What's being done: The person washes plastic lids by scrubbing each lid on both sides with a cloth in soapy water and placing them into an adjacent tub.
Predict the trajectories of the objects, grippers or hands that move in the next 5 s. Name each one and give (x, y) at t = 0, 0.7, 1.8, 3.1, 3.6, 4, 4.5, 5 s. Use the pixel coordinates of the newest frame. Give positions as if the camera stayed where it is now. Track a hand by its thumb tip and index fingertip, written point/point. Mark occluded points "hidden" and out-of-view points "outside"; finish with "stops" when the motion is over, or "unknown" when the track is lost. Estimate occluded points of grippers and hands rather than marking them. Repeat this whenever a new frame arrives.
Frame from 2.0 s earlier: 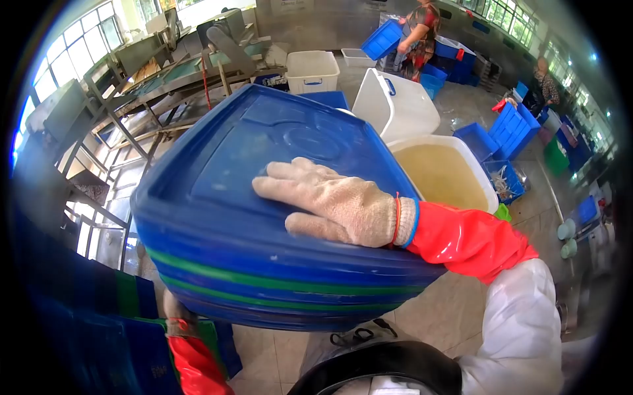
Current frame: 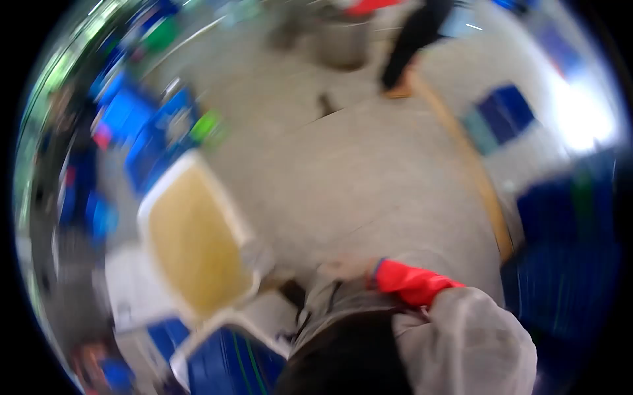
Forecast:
blue plastic lid: hidden (212, 385) (220, 378) (204, 390) (215, 387) (213, 380) outside outside
stack of blue and green lids: (229, 365) outside (232, 392) outside stops
gray cloth: (257, 257) (257, 257) (208, 284) (185, 376) outside (211, 357) outside (234, 328)
left hand: (179, 379)/(161, 374) outside outside outside outside outside outside outside
right hand: (321, 271)/(314, 257) (250, 287)/(241, 275) (212, 272)/(210, 272) (185, 380)/(184, 380) outside (223, 360)/(229, 358) outside (241, 327)/(239, 326)

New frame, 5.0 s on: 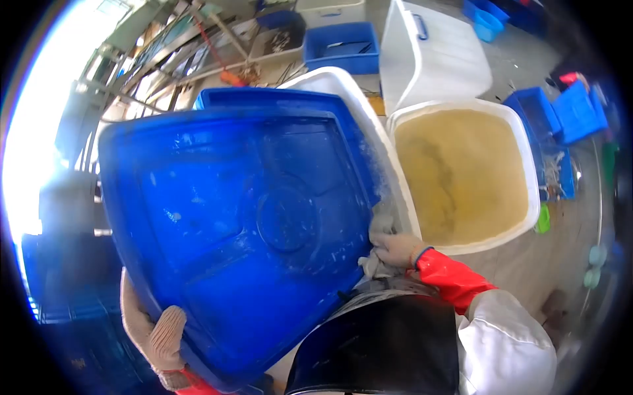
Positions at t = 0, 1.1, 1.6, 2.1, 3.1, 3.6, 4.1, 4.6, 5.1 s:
blue plastic lid: (259, 222) (299, 201) (303, 239) (228, 189) (418, 157) stops
blue plastic lid: (287, 101) (287, 101) (287, 101) (290, 125) (296, 171) (302, 172) (294, 179) (301, 178) (301, 180)
gray cloth: (381, 242) (372, 190) (262, 219) (370, 238) (383, 247) (338, 210) (350, 192) (312, 135) (329, 218)
left hand: (171, 310)/(121, 267) (242, 221)/(230, 195) (248, 256)/(250, 236) (169, 363)/(113, 310) (224, 99)/(230, 84) (254, 108)/(233, 85) (232, 105)/(222, 90) (240, 102)/(237, 95) (247, 86)/(245, 72)
right hand: (378, 247)/(373, 230) (357, 203)/(355, 184) (231, 215)/(213, 185) (374, 234)/(368, 219) (379, 260)/(371, 247) (316, 225)/(299, 197) (341, 204)/(342, 186) (294, 115)/(293, 107) (332, 261)/(318, 253)

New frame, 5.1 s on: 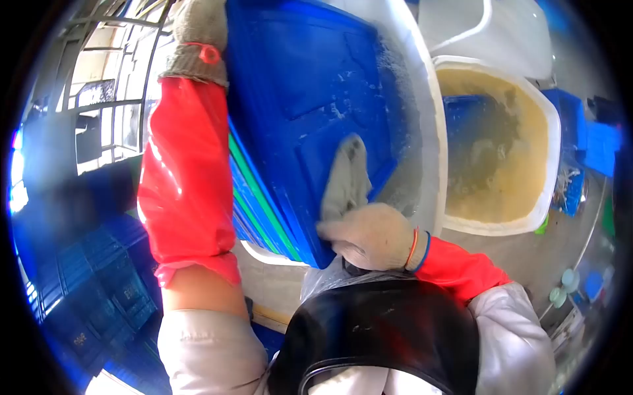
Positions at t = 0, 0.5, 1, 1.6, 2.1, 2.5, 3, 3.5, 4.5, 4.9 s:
blue plastic lid: (312, 118) (316, 123) (242, 209) (491, 62) (474, 149) stops
blue plastic lid: hidden (220, 79) (220, 79) (220, 79) (220, 79) (320, 150) (313, 108) (306, 95) (327, 143) (297, 207)
gray cloth: (346, 188) (340, 163) (380, 118) (394, 180) (401, 229) (395, 225) (310, 136) (329, 158) (374, 176) (309, 188)
left hand: outside (331, 198)/(275, 141) (191, 366)/(132, 293) unknown
right hand: (341, 246)/(326, 232) (319, 121)/(314, 83) (371, 164)/(368, 141) (403, 238)/(400, 217) (399, 232)/(406, 202) (417, 222)/(412, 204) (297, 156)/(281, 128) (320, 199)/(312, 153) (366, 213)/(360, 202) (253, 160)/(256, 143)

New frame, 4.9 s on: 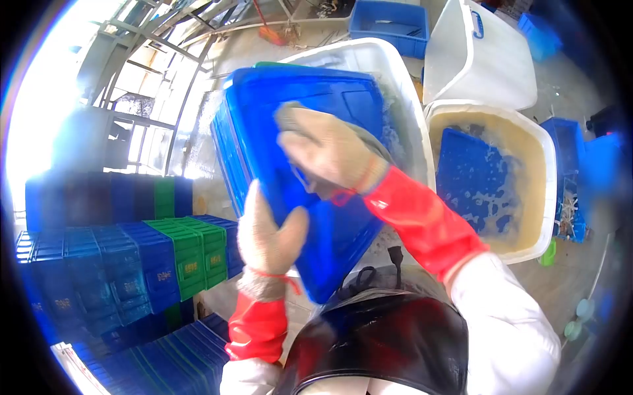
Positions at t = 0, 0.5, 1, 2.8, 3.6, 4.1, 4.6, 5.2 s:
blue plastic lid: (312, 178) (266, 232) (345, 27) (301, 137) (476, 172) (493, 174) stops
green plastic lid: (277, 65) (277, 65) (277, 65) (277, 65) (277, 65) (277, 65) (277, 65) (347, 127)
gray cloth: (321, 163) (380, 195) (403, 232) hidden hidden (393, 185) (357, 199) (392, 217)
left hand: (296, 207)/(277, 176) (225, 321)/(198, 285) (72, 198)/(30, 172) (210, 305)/(180, 217) (461, 158)/(473, 147) (362, 223)/(387, 206) (356, 200)/(352, 149) (294, 101)/(303, 69)
right hand: (287, 137)/(290, 130) (376, 200)/(375, 180) (401, 230)/(400, 227) (383, 219)/(378, 210) (372, 231)/(377, 222) (392, 171)/(377, 148) (386, 204)/(396, 146) (390, 221)/(384, 198)

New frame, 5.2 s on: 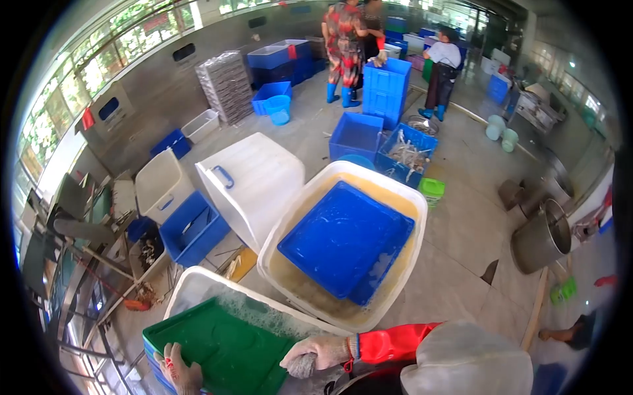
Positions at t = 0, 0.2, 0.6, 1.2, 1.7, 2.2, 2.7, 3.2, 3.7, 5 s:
green plastic lid: (226, 351) (228, 352) (229, 353) (213, 350) (207, 345) (208, 346) outside outside outside (242, 373)
gray cloth: (302, 365) (310, 355) (317, 345) (235, 355) (230, 361) (267, 343) (199, 391) (323, 362) (333, 336) (236, 348)
left hand: (188, 362)/(171, 340) (167, 350)/(157, 331) (156, 337)/(147, 315) (177, 351)/(160, 346) (178, 336)/(175, 329) (185, 338)/(170, 326) outside outside unknown
right hand: (305, 368)/(284, 364) (314, 363)/(295, 354) (323, 357)/(297, 338) (238, 373)/(221, 365) (233, 378)/(210, 355) (269, 350)/(260, 336) outside (318, 365)/(309, 365) (332, 334)/(325, 343) (254, 375)/(234, 359)

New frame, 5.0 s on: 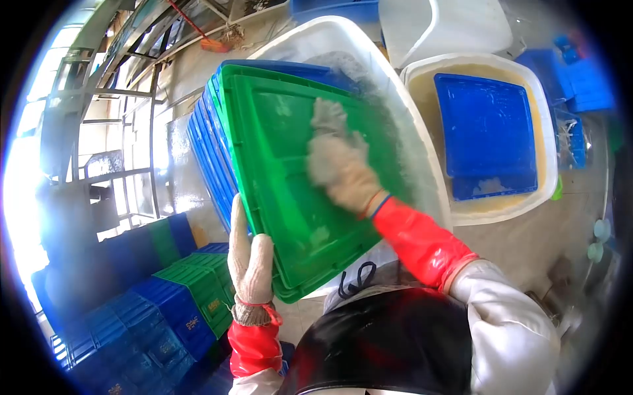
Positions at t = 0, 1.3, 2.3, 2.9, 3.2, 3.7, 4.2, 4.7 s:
green plastic lid: (312, 173) (232, 166) (474, 128) stops
blue plastic lid: (302, 71) hidden (319, 146) (341, 162) (347, 222) (329, 186) (323, 167) (324, 177)
gray cloth: (331, 138) (397, 216) (404, 214) (404, 208) (361, 177) (379, 167) (364, 175) (304, 93)
left hand: (263, 236)/(244, 195) outside/(197, 379) (234, 80)/(224, 56) (269, 74)/(287, 40) (334, 125)/(350, 101) (285, 110)/(274, 84) (272, 70)/(266, 55) (280, 81)/(284, 61)
right hand: (323, 183)/(317, 149) (397, 231)/(388, 217) (402, 241)/(402, 225) (403, 224)/(401, 206) (368, 202)/(349, 176) (386, 184)/(378, 152) (365, 187)/(366, 173) (303, 111)/(303, 85)

